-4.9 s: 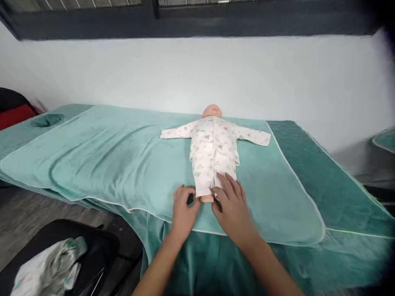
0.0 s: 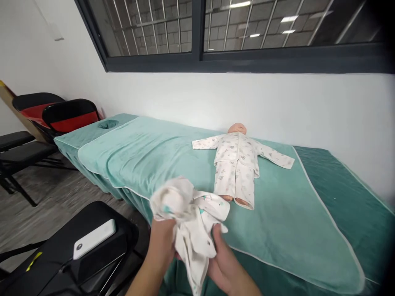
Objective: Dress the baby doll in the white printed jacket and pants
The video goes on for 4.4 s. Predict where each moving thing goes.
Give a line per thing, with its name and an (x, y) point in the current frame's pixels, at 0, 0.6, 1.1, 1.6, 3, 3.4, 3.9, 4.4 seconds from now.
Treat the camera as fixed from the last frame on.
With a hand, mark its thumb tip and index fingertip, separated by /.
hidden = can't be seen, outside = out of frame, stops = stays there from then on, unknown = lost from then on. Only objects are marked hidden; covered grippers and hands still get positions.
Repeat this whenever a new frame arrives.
white garment with teal motifs: (188, 224) (329, 175) (309, 190) (311, 195) stops
left hand: (180, 212)/(178, 198) (221, 267)/(232, 252) unknown
right hand: (215, 219)/(188, 218) (301, 189)/(317, 180) (299, 203)/(303, 185) (257, 172)/(258, 162) (240, 134)/(236, 132) (244, 136)/(241, 134) (243, 138)/(239, 136) (243, 139)/(240, 134)

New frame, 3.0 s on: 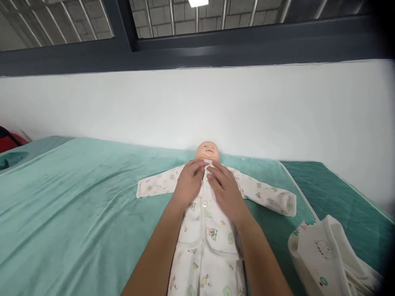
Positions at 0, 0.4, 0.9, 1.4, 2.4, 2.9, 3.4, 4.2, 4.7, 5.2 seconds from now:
white printed baby jacket: (206, 201) (206, 206) (207, 206) (207, 206) (207, 206) (208, 206) (209, 206) (209, 207) (210, 207) (248, 207)
left hand: (203, 167)/(211, 164) (202, 179)/(209, 174) (202, 183)/(208, 177) (202, 183)/(209, 176) (202, 185)/(209, 177) (206, 190)/(210, 190) (206, 206)/(208, 210) (206, 207)/(208, 210) (208, 207)/(207, 206) (150, 172)/(149, 171)
right hand: (211, 176)/(205, 169) (216, 182)/(212, 177) (215, 189)/(209, 183) (215, 191)/(209, 180) (214, 191)/(208, 182) (221, 189)/(218, 191) (212, 203)/(210, 203) (211, 204)/(210, 207) (210, 201)/(209, 209) unknown

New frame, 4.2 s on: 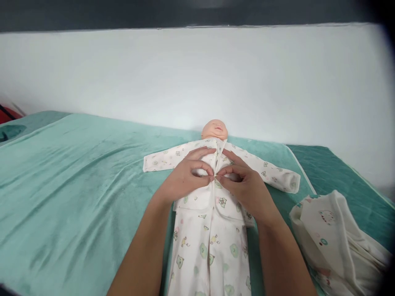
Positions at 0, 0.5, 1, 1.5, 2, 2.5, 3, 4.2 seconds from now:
baby doll with white cloth body: (213, 192) (213, 192) (213, 192) (213, 192) (213, 192) (213, 192) (208, 186) (222, 183)
white printed baby jacket: (214, 181) (216, 181) (253, 181) (266, 173) (242, 170) (248, 181) (248, 159) (179, 177)
left hand: (216, 177)/(217, 180) (217, 178)/(216, 177) (157, 144)/(155, 143) (191, 148)/(191, 149) (173, 146)/(176, 145) (183, 150)/(192, 145) (173, 148)/(176, 147) (163, 153)/(171, 148)

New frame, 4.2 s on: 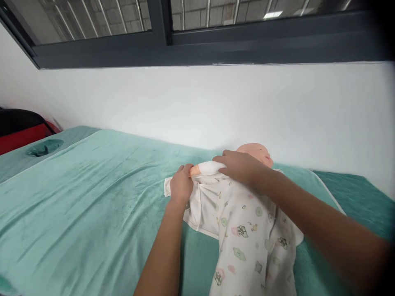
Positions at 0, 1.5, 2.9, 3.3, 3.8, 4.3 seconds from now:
baby doll with white cloth body: (253, 215) (237, 214) (230, 215) (231, 215) (237, 223) (237, 223)
white printed baby jacket: (205, 204) (285, 222) hidden (295, 231) stops
white printed baby pants: (254, 243) (254, 243) (254, 243) (254, 243) (237, 265) (239, 276)
left hand: (187, 175)/(194, 169) (278, 191)/(275, 185) (266, 173)/(267, 170) (275, 187)/(270, 178) (224, 178)/(220, 172) (234, 183)/(222, 185)
right hand: (221, 168)/(220, 170) (284, 187)/(279, 185) unknown

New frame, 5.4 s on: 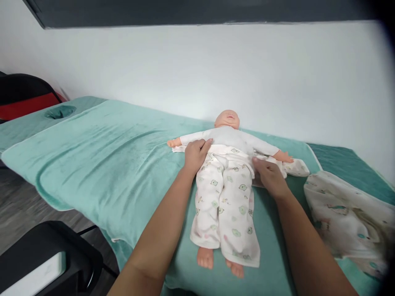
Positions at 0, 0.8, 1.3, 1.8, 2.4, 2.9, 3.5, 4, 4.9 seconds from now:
white printed baby pants: (226, 204) (230, 219) (231, 218) (231, 215) (230, 200) (232, 210) (228, 219) (225, 224) (237, 243)
left hand: (211, 140)/(202, 153) (206, 174)/(204, 181) (208, 175)/(206, 173) (208, 170)/(205, 168) (212, 162)/(211, 166) (214, 190)/(208, 185) (210, 190)/(208, 192) (220, 244)/(208, 211) (219, 245)/(209, 212)
right hand: (253, 159)/(258, 172) (246, 177)/(253, 185) (244, 179)/(249, 181) (238, 192)/(236, 181) (237, 175)/(242, 175) (247, 188)/(246, 184) (231, 233)/(236, 198) (233, 214)/(237, 202) (229, 249)/(237, 225)

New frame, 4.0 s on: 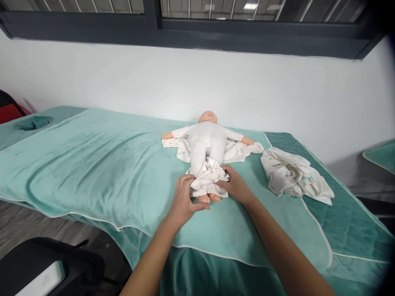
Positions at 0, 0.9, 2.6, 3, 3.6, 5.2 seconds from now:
white printed baby pants: (209, 180) (205, 177) (231, 194) (214, 167) (233, 169) (181, 188)
right hand: (216, 180)/(218, 173) (215, 198)/(219, 185) unknown

